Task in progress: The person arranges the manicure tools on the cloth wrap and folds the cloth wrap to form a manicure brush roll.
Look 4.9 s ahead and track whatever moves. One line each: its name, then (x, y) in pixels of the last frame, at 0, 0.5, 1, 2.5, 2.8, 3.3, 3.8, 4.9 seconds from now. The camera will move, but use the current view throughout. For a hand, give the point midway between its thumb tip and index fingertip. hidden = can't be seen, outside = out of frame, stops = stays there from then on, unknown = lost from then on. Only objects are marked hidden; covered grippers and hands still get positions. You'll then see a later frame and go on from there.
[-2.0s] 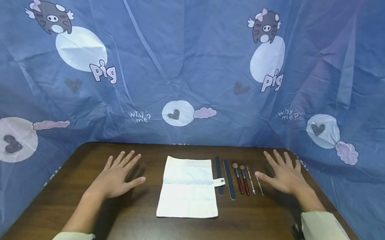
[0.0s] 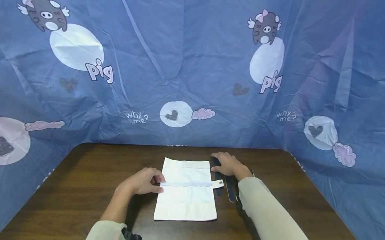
black nail file: (218, 177) (218, 176) (217, 176) (197, 148) (187, 149) (174, 153) (170, 159) (169, 161)
right hand: (208, 159) (208, 160) (207, 159) (194, 128) (186, 129) (177, 132) (176, 136) (173, 145)

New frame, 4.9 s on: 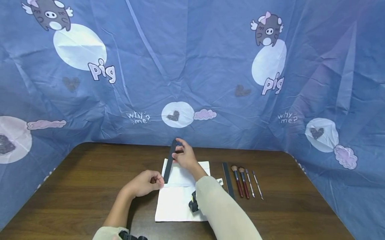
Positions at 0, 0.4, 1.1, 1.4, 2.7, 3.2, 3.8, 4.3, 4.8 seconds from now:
black nail file: (170, 161) (170, 162) (170, 165) (170, 167) (167, 176) (167, 180) (166, 181) (165, 183) (165, 188)
right hand: (174, 145) (174, 146) (174, 149) (173, 150) (172, 159) (171, 162) (170, 165) (170, 166) (169, 171)

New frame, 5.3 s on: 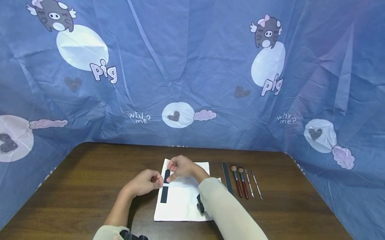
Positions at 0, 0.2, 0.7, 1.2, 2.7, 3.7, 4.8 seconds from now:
black nail file: (227, 180) (227, 180) (227, 180) (227, 180) (228, 183) (227, 180) (223, 165)
left hand: (161, 181) (162, 181) (163, 178) (171, 178) (172, 184) stops
right hand: (168, 172) (169, 172) (191, 161) (213, 160) (220, 166) (221, 164) (217, 142)

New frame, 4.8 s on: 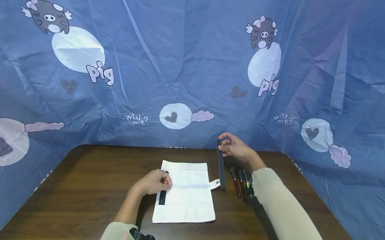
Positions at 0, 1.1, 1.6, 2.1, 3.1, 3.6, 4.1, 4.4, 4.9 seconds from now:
black nail file: (221, 165) (192, 158) (182, 157) (177, 163) (176, 171) (176, 175) (175, 179) (175, 181) (175, 185)
right hand: (215, 142) (189, 136) (183, 136) (178, 142) (176, 153) (177, 156) (176, 160) (176, 163) (176, 167)

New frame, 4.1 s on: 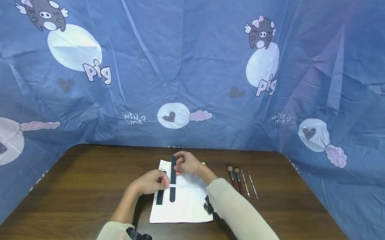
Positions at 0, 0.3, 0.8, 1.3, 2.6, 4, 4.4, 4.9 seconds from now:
black nail file: (173, 179) (173, 181) (173, 185) (173, 189) (173, 193) stops
left hand: (167, 183) (167, 183) (167, 183) (167, 183) (172, 182) (178, 184) stops
right hand: (174, 160) (174, 163) (173, 167) (173, 172) (192, 163) (221, 170) (218, 170) (217, 171)

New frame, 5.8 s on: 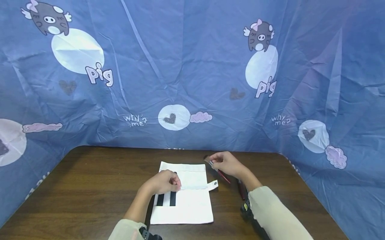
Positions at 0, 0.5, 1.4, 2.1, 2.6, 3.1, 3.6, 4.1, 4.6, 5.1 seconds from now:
red-handled makeup brush: (217, 170) (206, 165) (190, 166) (183, 171) (183, 176) (183, 178) (182, 181) (182, 185) (182, 189) (182, 191)
right hand: (208, 161) (198, 155) (186, 153) (183, 157) (183, 162) (182, 164) (181, 165) (182, 168) (182, 172) (183, 175)

